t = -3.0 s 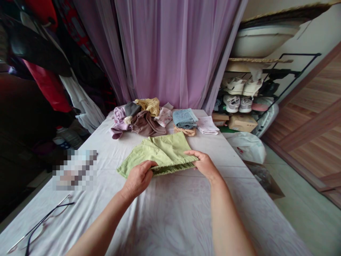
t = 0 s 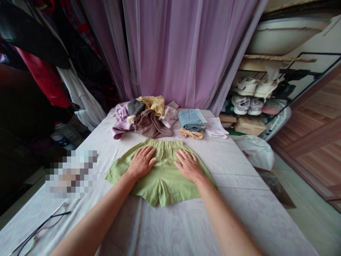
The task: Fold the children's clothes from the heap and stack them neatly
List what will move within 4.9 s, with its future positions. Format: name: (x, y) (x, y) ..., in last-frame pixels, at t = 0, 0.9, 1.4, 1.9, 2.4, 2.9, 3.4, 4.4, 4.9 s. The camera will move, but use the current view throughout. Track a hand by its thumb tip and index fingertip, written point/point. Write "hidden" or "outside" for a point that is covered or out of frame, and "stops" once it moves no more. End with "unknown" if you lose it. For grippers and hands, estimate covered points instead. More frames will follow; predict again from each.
light green shorts: (161, 171) (163, 172) (146, 173) (143, 172) (143, 172) (151, 161) (168, 165) stops
left hand: (155, 159)/(155, 151) (133, 163)/(134, 157) (124, 152)/(138, 160) (122, 165)/(123, 157) (120, 162)/(121, 161) (131, 132)/(129, 130) (147, 169)/(143, 173) (144, 179)/(143, 180) (142, 188)/(147, 183)
right hand: (174, 162)/(173, 154) (196, 168)/(195, 168) (132, 162)/(130, 155) (159, 143)/(160, 141) (159, 147)/(158, 145) (189, 160)/(189, 142) (202, 166)/(200, 161) (198, 168)/(198, 162) (198, 169)/(198, 162)

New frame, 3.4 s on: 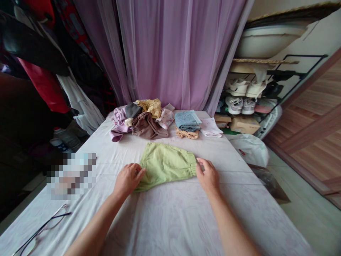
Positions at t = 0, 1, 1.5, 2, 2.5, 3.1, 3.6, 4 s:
light green shorts: (165, 164) (165, 164) (165, 164) (164, 164) (164, 163) (163, 165) (169, 127) (167, 158)
left hand: (144, 168)/(141, 173) (141, 178)/(141, 179) (140, 186)/(145, 182) (141, 185)/(145, 180) (141, 181)/(144, 178) (145, 150)/(144, 144) (125, 71)/(127, 76) (154, 119)/(152, 122)
right hand: (197, 164)/(196, 159) (193, 166)/(194, 160) (194, 166)/(194, 160) (192, 159)/(194, 151) (189, 157)/(187, 155) (194, 159)/(195, 154) (219, 111)/(234, 88) (191, 136)/(191, 134)

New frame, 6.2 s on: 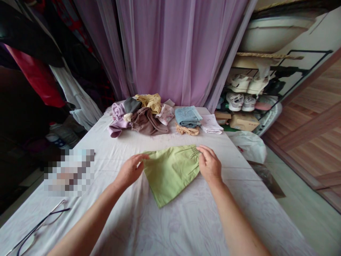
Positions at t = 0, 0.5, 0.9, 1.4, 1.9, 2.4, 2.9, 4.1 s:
left hand: (143, 164)/(150, 161) (152, 166)/(150, 168) (151, 168)/(150, 171) (148, 166)/(144, 172) (152, 153)/(150, 159) (143, 149)/(144, 151) (146, 147)/(146, 149) (149, 180)/(152, 173)
right hand: (201, 155)/(194, 148) (183, 161)/(183, 153) (183, 161)/(183, 155) (184, 161)/(182, 155) (184, 161)/(182, 155) (184, 161)/(182, 155) (184, 161)/(182, 155) (199, 156)/(201, 150)

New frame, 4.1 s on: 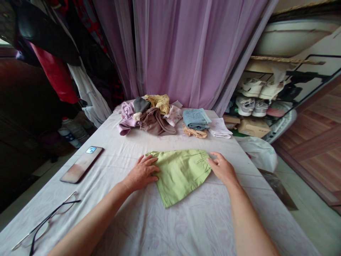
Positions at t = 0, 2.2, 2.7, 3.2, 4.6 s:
light green shorts: (178, 173) (190, 169) (185, 161) (188, 161) (156, 170)
left hand: (156, 179)/(159, 173) (139, 163)/(147, 154) (201, 202)/(193, 180) (177, 180)/(179, 179) (145, 140)/(144, 142)
right hand: (207, 159)/(209, 154) (223, 156)/(219, 154) unknown

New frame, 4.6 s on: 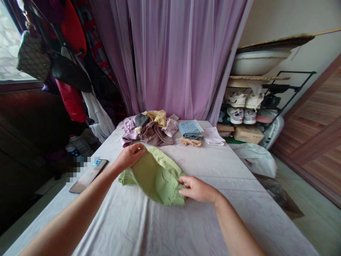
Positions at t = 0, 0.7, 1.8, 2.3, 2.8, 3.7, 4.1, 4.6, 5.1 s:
light green shorts: (156, 176) (158, 175) (167, 142) (173, 164) (173, 165) (173, 165) (174, 164) (170, 166) (173, 169)
left hand: (145, 149)/(144, 151) (153, 150)/(155, 146) (145, 129)/(147, 126) (150, 178)/(156, 172) (157, 176)/(159, 171) (151, 166)/(152, 161) (157, 171)/(160, 166) (158, 173)/(162, 174) (156, 175)/(162, 174)
right hand: (178, 194)/(177, 190) (182, 175)/(183, 176) (196, 147)/(194, 142) (204, 179)/(192, 171) (199, 168)/(202, 164) (198, 170)/(202, 165) (200, 170)/(201, 164) (173, 151)/(171, 149) (162, 144)/(164, 144)

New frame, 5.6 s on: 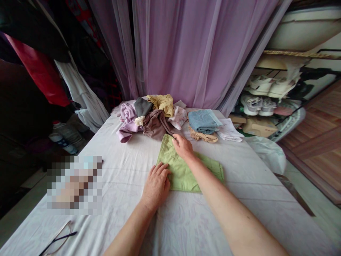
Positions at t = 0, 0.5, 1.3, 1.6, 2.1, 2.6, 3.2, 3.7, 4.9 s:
light green shorts: (184, 169) (183, 167) (184, 166) (186, 166) (187, 166) (187, 166) (183, 169) (183, 170) (195, 171)
left hand: (166, 180)/(172, 175) (176, 182)/(172, 166) (175, 181)/(172, 166) (174, 179)/(172, 167) (170, 177)/(170, 167) (170, 177)/(171, 168) (173, 178)/(171, 168) (174, 180)/(172, 168) (159, 173)/(166, 163)
right hand: (173, 140)/(171, 136) (184, 164)/(181, 154) (203, 174)/(199, 165) (202, 174)/(198, 175) (209, 177)/(201, 179) (210, 178)/(202, 181) (185, 151)/(182, 145) unknown

